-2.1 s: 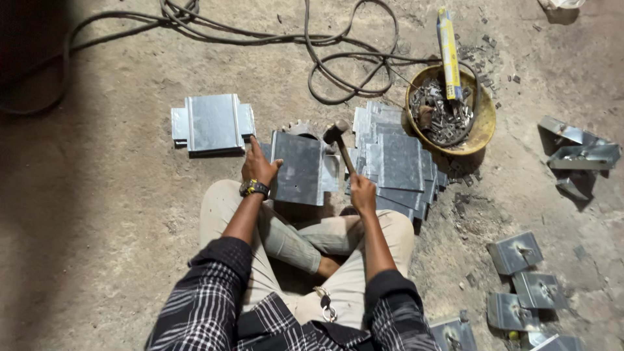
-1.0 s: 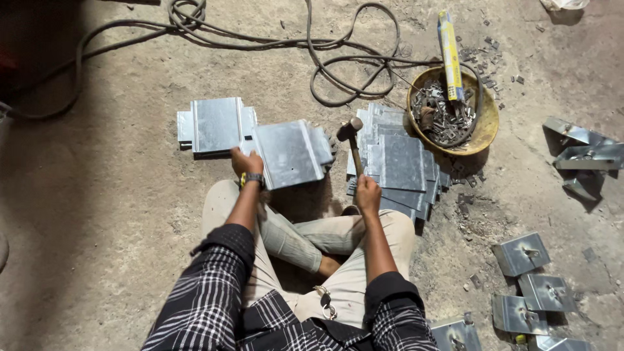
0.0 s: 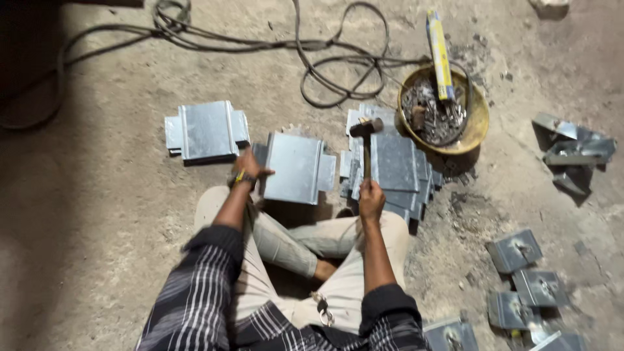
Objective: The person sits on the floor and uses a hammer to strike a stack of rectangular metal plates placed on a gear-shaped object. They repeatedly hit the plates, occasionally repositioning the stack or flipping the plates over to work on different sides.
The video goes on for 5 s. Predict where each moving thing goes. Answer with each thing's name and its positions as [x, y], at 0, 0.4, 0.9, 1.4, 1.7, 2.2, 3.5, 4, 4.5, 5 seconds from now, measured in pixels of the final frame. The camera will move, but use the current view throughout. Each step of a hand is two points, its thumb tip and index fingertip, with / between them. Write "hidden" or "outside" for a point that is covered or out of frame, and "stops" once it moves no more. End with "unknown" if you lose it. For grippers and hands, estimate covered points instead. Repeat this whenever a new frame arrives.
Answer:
wooden-handled hammer: [367, 148] [478, 133] [324, 152] [473, 96] [332, 151] [417, 142] [518, 175] [405, 120] [330, 153] [428, 170]
galvanized metal plate with side tabs: [294, 169] [290, 172] [288, 175] [291, 177] [292, 175] [290, 176] [289, 169] [289, 167] [289, 159] [287, 156]
left hand: [275, 172]/[252, 151] [265, 173]/[246, 166] [265, 175]/[246, 168] [264, 175]/[248, 169] [264, 172]/[248, 167] [264, 174]/[248, 169] [262, 168]/[246, 162] [264, 163]/[248, 157] [263, 159]/[246, 153] [262, 156]/[247, 151]
right hand: [367, 181]/[362, 186] [416, 161]/[406, 151] [326, 174]/[328, 182] [388, 121]/[388, 116] [333, 165]/[330, 175] [378, 151]/[370, 148] [423, 155]/[410, 152] [380, 151]/[376, 155] [326, 169]/[328, 179] [374, 159]/[367, 158]

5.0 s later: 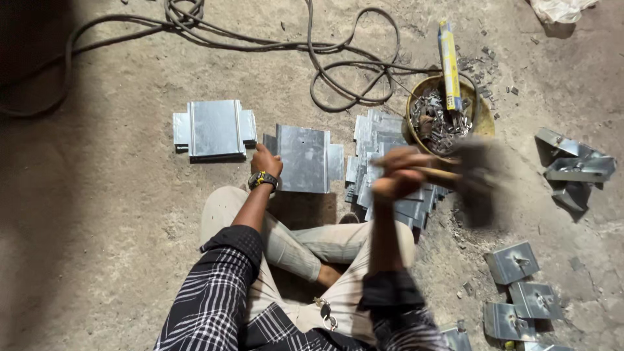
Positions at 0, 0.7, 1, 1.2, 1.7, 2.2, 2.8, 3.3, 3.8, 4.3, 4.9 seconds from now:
wooden-handled hammer: [450, 179] [515, 189] [356, 153] [486, 132] [349, 156] [452, 192] [566, 207] [402, 134] [338, 163] [461, 182] [502, 158]
galvanized metal plate with side tabs: [302, 159] [303, 158] [302, 157] [302, 153] [303, 151] [302, 153] [302, 150] [300, 148] [300, 144] [302, 148] [298, 143]
left hand: [278, 159]/[263, 153] [277, 158]/[263, 152] [275, 153]/[261, 146] [277, 153]/[262, 146] [277, 150]/[262, 143] [277, 151]/[263, 145] [277, 147]/[262, 141] [276, 145]/[262, 139] [274, 145]/[260, 138] [276, 146]/[261, 140] [273, 140]/[259, 135]
right hand: [396, 166]/[388, 165] [438, 174]/[425, 162] [355, 174]/[348, 184] [437, 155]/[428, 151] [349, 179]/[345, 180] [402, 192]/[395, 180] [468, 190]/[451, 172] [396, 166]/[380, 180] [338, 184]/[338, 193] [409, 189]/[398, 180] [444, 172]/[426, 166]

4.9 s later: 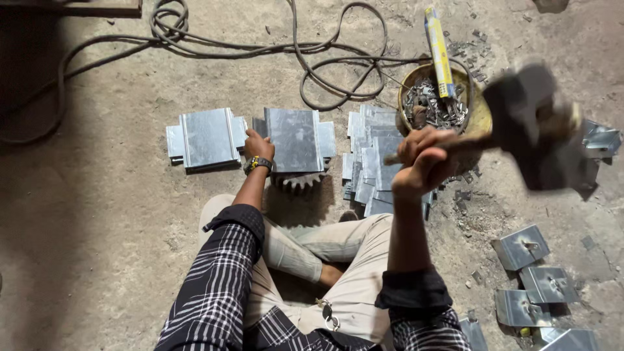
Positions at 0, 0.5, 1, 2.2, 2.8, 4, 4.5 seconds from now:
wooden-handled hammer: [492, 140] [362, 156] [417, 166] [358, 167] [333, 177] [323, 176] [335, 175]
galvanized metal plate with side tabs: [293, 140] [295, 142] [292, 138] [293, 131] [294, 138] [297, 152] [302, 151]
left hand: [268, 139]/[253, 135] [267, 140]/[254, 136] [265, 138]/[251, 135] [267, 135]/[254, 132] [265, 139]/[253, 135] [275, 151]/[254, 147] [281, 151]/[259, 144]
right hand: [434, 159]/[417, 154] [363, 179]/[360, 188] [385, 182]/[374, 176] [353, 187]/[348, 194] [339, 195]/[339, 201] [323, 183]/[320, 196] [332, 185]/[340, 167]

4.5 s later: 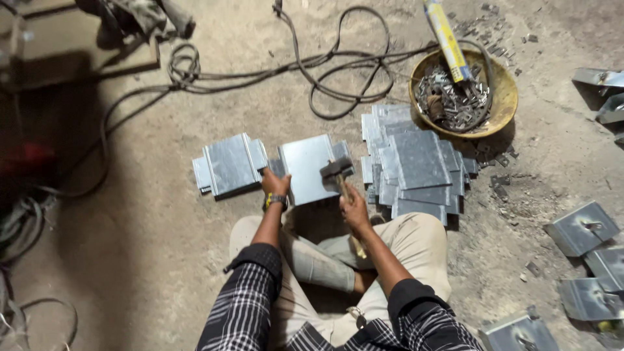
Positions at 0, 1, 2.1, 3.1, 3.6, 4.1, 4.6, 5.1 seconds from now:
wooden-handled hammer: [342, 186] [334, 169] [341, 167] [350, 161] [332, 172] [345, 176] [341, 182] [340, 185]
galvanized metal plate with side tabs: [310, 170] [303, 166] [304, 164] [301, 162] [300, 162] [303, 161] [301, 160] [299, 158]
left hand: [290, 173]/[269, 171] [282, 168]/[262, 165] [283, 164]/[263, 162] [280, 164]/[262, 162] stops
right hand: [342, 197]/[345, 178] [340, 188]/[336, 170] [351, 191]/[348, 172] [354, 186]/[355, 170] [342, 194]/[338, 179] [352, 199]/[347, 180] [346, 201]/[343, 184] [347, 207]/[344, 189]

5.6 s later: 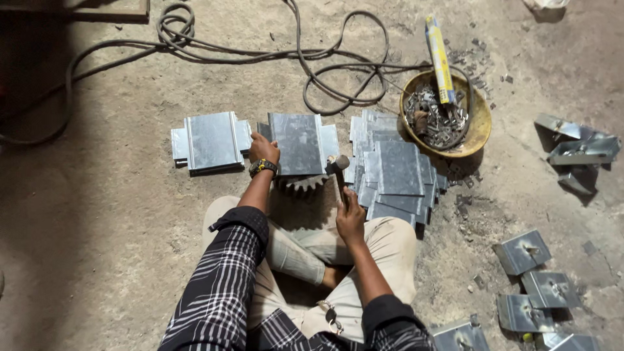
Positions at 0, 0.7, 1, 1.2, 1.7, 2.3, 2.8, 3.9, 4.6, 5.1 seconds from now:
wooden-handled hammer: [340, 180] [333, 170] [332, 170] [343, 163] [338, 155] [335, 164] [338, 169] [349, 170] [341, 164] [335, 162]
galvanized metal plate with side tabs: [296, 144] [297, 147] [298, 145] [300, 161] [297, 189] [297, 182] [299, 184] [299, 171] [299, 172] [298, 177]
left hand: [274, 143]/[257, 141] [274, 146]/[258, 141] [275, 147]/[259, 142] [274, 159]/[258, 152] [271, 187]/[255, 181] [272, 180]/[256, 176] [273, 180]/[257, 175] [273, 169]/[257, 163] [273, 171]/[257, 165] [273, 177]/[258, 173]
right hand: [340, 200]/[343, 187] [340, 187]/[341, 177] [340, 190]/[341, 180] [345, 186]/[347, 177] [339, 174]/[339, 165] [339, 185]/[339, 173] [343, 189]/[343, 181] [350, 193]/[351, 183] [347, 188]/[346, 181] [342, 187]/[342, 181]

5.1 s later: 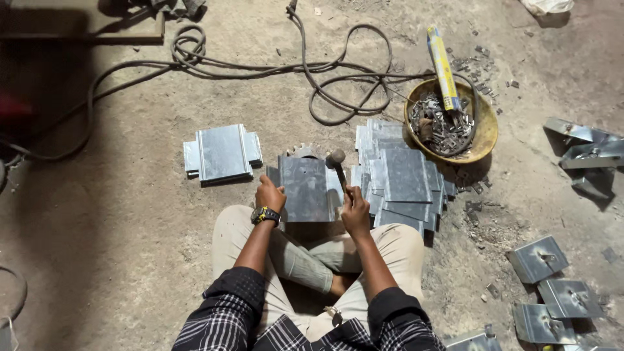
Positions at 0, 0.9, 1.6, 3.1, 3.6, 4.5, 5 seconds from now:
wooden-handled hammer: [340, 174] [344, 181] [390, 174] [381, 140] [371, 152] [352, 153] [342, 158]
galvanized metal plate with side tabs: [305, 189] [309, 192] [310, 174] [301, 183] [299, 176] [296, 171] [297, 168]
left hand: [281, 189]/[266, 185] [283, 181]/[277, 183] [283, 200]/[301, 187] [288, 195]/[265, 171] [284, 184]/[260, 167] [300, 194]/[299, 159] [300, 185]/[301, 152]
right hand: [347, 198]/[347, 192] [352, 197]/[352, 191] [387, 193]/[390, 190] [371, 170]/[378, 157] [368, 176]/[375, 160] [353, 185]/[358, 168] [347, 184]/[349, 165]

